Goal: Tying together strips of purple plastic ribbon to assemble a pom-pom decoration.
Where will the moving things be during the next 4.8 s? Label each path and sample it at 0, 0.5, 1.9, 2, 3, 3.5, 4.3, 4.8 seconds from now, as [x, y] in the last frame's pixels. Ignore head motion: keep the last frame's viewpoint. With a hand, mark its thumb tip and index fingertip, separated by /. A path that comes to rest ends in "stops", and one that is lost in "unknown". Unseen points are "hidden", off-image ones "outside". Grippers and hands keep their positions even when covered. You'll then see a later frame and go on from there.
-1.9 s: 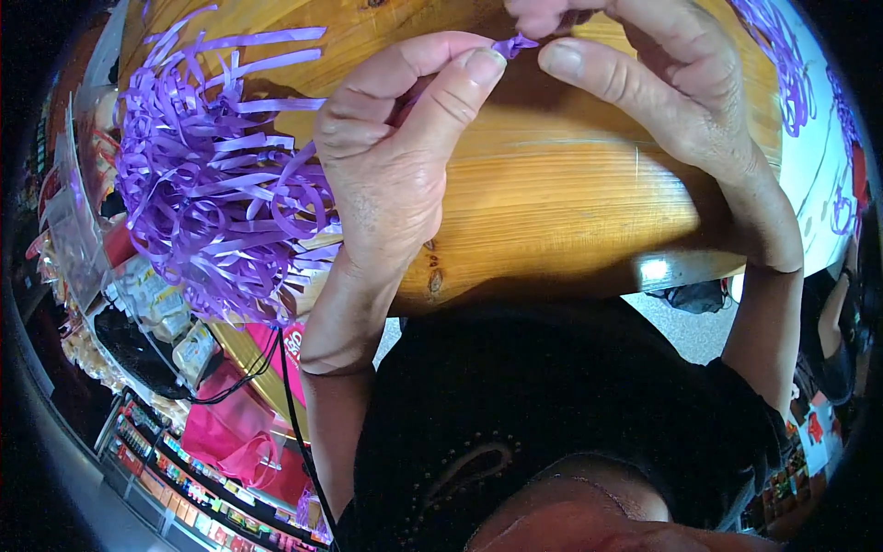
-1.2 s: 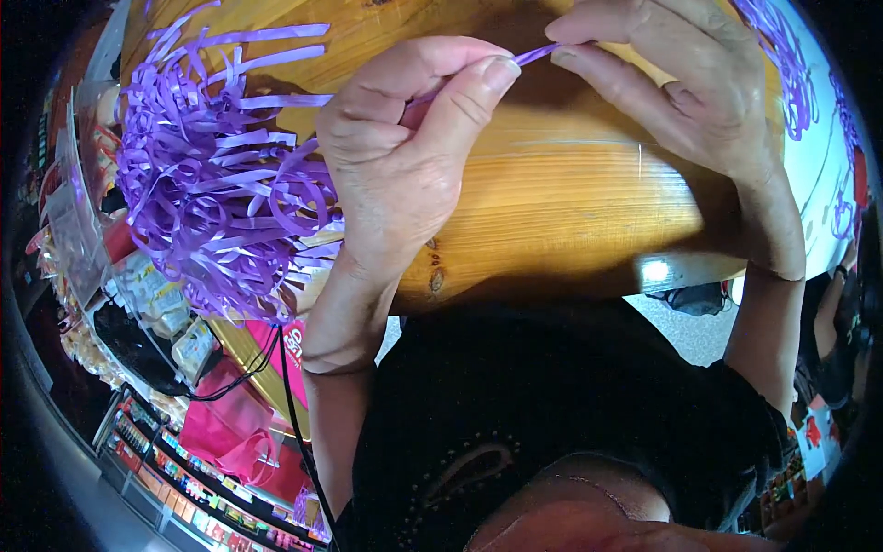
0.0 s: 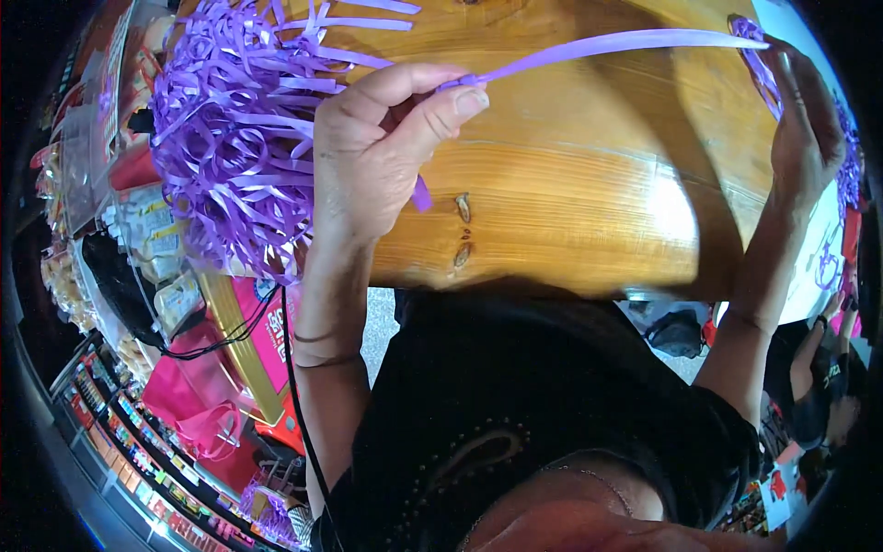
purple ribbon strip with bead: [600, 44] [513, 144] [462, 20] [460, 23] [493, 124] [514, 125] [502, 105] [497, 96]
left hand: [477, 100]/[468, 85] [521, 152]/[515, 150] [140, 190]/[152, 184] [134, 183]/[149, 175] [452, 136]/[480, 134] [460, 117]/[495, 128] [472, 117]/[486, 105] [488, 118]/[474, 91]
right hand: [783, 67]/[777, 38] [536, 162]/[512, 109] [811, 107]/[794, 73] [811, 104]/[794, 71] [545, 141]/[492, 63] [535, 157]/[487, 81] [536, 144]/[514, 110] [533, 130]/[494, 71]

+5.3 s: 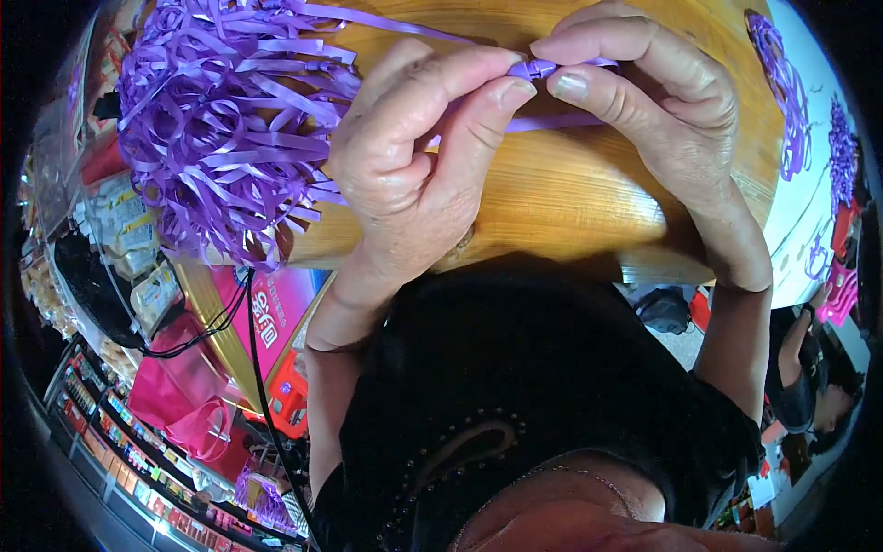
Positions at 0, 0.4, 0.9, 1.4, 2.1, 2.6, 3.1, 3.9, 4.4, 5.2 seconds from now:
purple ribbon strip with bead: [534, 69] [525, 84] [545, 105] [539, 104] [548, 88] [553, 104] [581, 147] [557, 105] [710, 100] [775, 68]
left hand: [513, 91]/[507, 59] [504, 100]/[506, 72] [516, 119]/[519, 95] [518, 124]/[518, 95] [504, 106]/[506, 78] [525, 119]/[527, 87] [542, 149]/[566, 139] [556, 140]/[541, 98] [517, 117]/[509, 73] [536, 162]/[547, 148]
right hand: [569, 93]/[551, 51] [571, 99]/[557, 69] [572, 122]/[561, 94] [562, 131]/[543, 81] [572, 102]/[541, 29] [604, 105]/[580, 65] [587, 167]/[589, 142] [580, 106]/[559, 36] [836, 154]/[827, 126] [780, 46]/[778, 42]

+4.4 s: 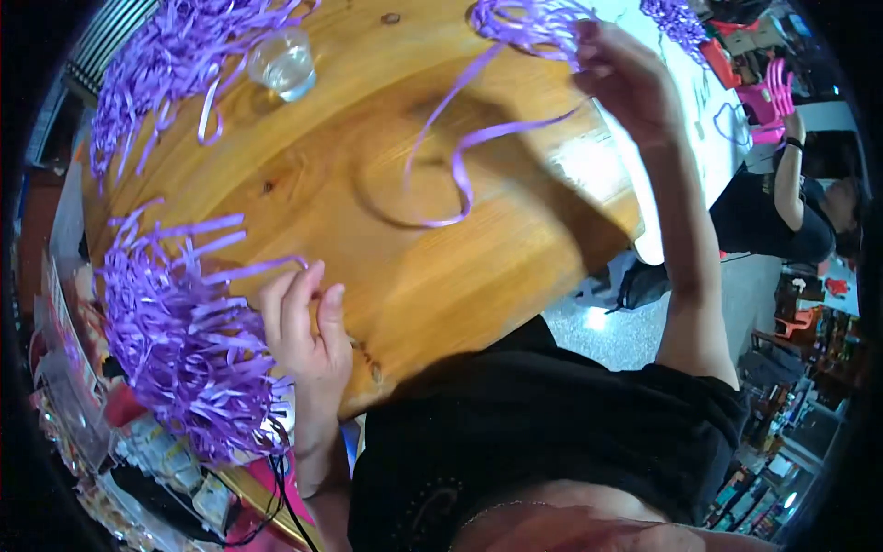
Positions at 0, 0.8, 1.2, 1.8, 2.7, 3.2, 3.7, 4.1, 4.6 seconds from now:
purple ribbon strip with bead: [476, 135] [539, 23] hidden hidden hidden hidden hidden hidden hidden
small bundle of tied purple ribbon loops: [538, 25] [538, 25] [566, 37] [587, 47] [700, 89] [678, 89] [694, 109] stops
left hand: [339, 288]/[315, 267] [384, 297]/[378, 287] [382, 306]/[376, 299] [379, 306]/[372, 298] [371, 288]/[368, 280] [385, 298]/[376, 292] [387, 309]/[380, 305] [410, 287]/[393, 276] [386, 311]/[362, 297]
right hand: [608, 39]/[581, 28] outside [469, 44]/[482, 8] [576, 66]/[578, 62] [712, 119]/[712, 116] [696, 121]/[700, 117] [375, 141]/[345, 142] [185, 315]/[172, 311] [156, 176]/[149, 183]

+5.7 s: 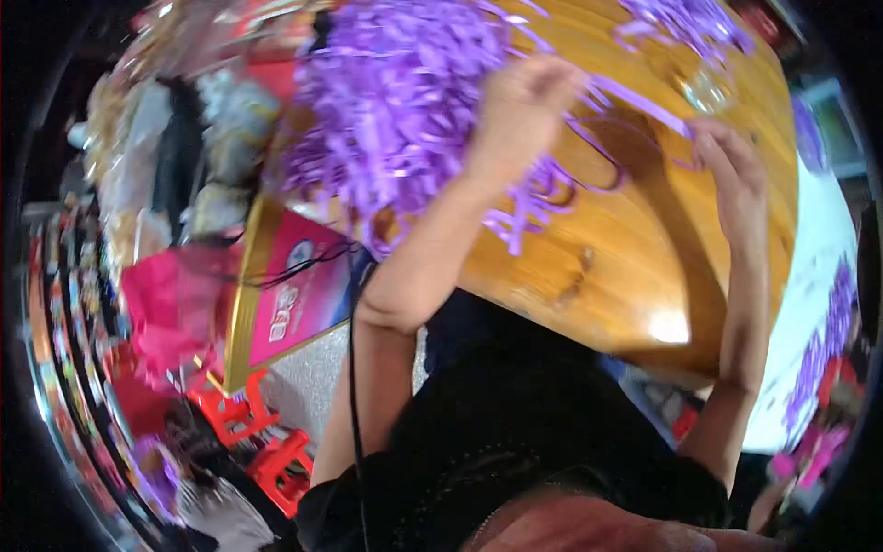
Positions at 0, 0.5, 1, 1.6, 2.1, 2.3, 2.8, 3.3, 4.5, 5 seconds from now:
purple ribbon strip with bead: [646, 106] [679, 163] [673, 153] [670, 152] [670, 160] [658, 156] [640, 174] [637, 176] [655, 181] [646, 190]
left hand: [580, 81]/[577, 80] [673, 150]/[674, 108] [653, 139]/[657, 123] [662, 156]/[660, 150] [674, 174]/[674, 157] [662, 148]/[663, 141] [668, 163]/[667, 158] [656, 139]/[653, 129] [669, 156]/[670, 146] [664, 174]/[661, 168]
right hand: [702, 138]/[690, 125] [688, 169]/[684, 145] [704, 180]/[703, 166] [694, 167]/[690, 147] [713, 214]/[719, 196] [696, 151]/[693, 143] [682, 172]/[680, 149] [687, 185]/[678, 176] [688, 185]/[691, 167] [686, 191]/[684, 164]

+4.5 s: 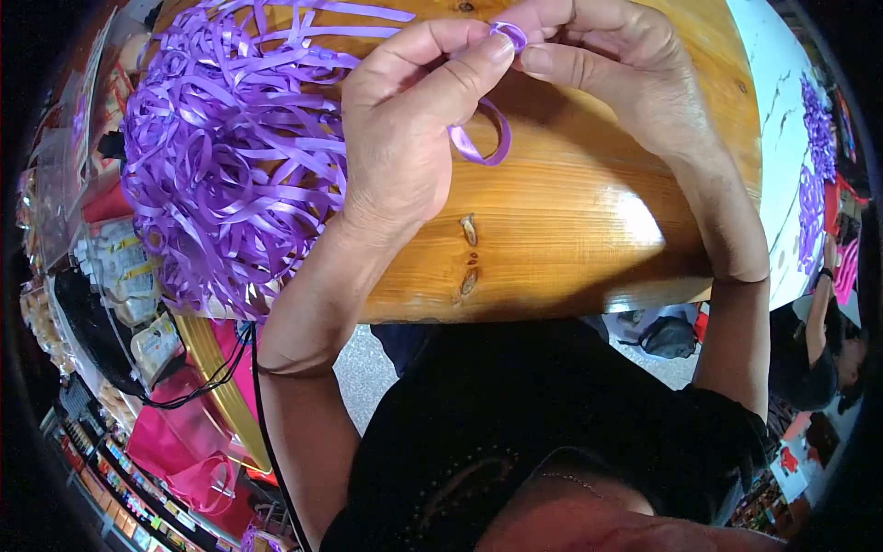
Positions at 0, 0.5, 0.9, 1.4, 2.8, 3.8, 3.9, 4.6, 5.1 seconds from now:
purple ribbon strip with bead: [490, 99] [489, 114] [484, 105] [483, 92] [507, 103] [493, 102] [493, 103] [485, 92] [465, 100]
left hand: [500, 43]/[499, 25] [512, 72]/[508, 63] [489, 53]/[481, 38] [513, 49]/[505, 42] [507, 58]/[507, 36] [505, 56]/[505, 46] [504, 59]/[502, 49] [479, 46]/[474, 24] [185, 18]/outside
right hand: [550, 76]/[532, 48] [556, 84]/[526, 47] [542, 62]/[539, 30] [548, 48]/[543, 45] [553, 48]/[556, 48] [560, 70]/[550, 26] [567, 73]/[559, 36] [516, 77]/[499, 6] [571, 126]/[528, 101]

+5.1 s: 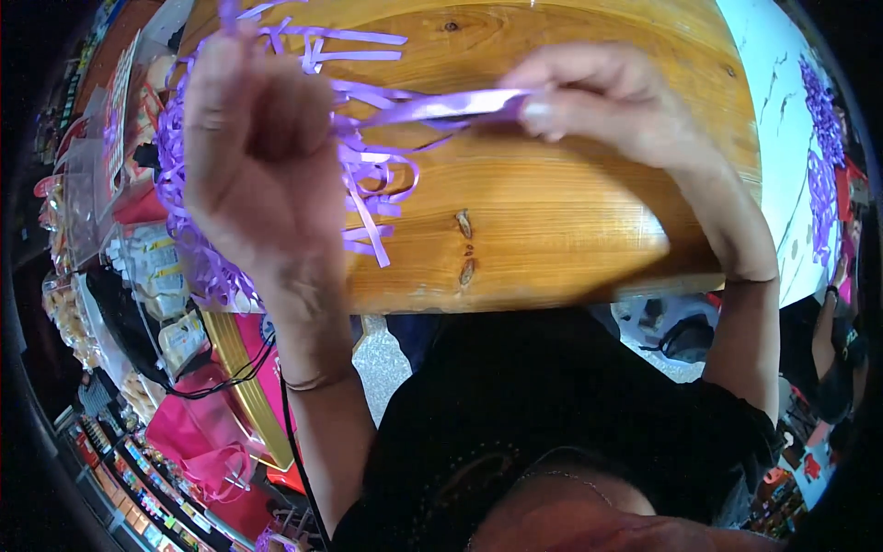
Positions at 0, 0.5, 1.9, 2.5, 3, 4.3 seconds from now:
purple ribbon strip with bead: [435, 108] [504, 83] [487, 59] [449, 47] [441, 43] [443, 93]
left hand: [218, 56]/[254, 32] [185, 122]/[168, 120] [499, 41]/[500, 43] [452, 28]/[455, 27] [443, 22]/[449, 21] [466, 21]/[458, 11]
right hand: [539, 122]/[501, 104] [628, 68]/[602, 55] [595, 24]/outside outside outside [526, 29]/[494, 17]

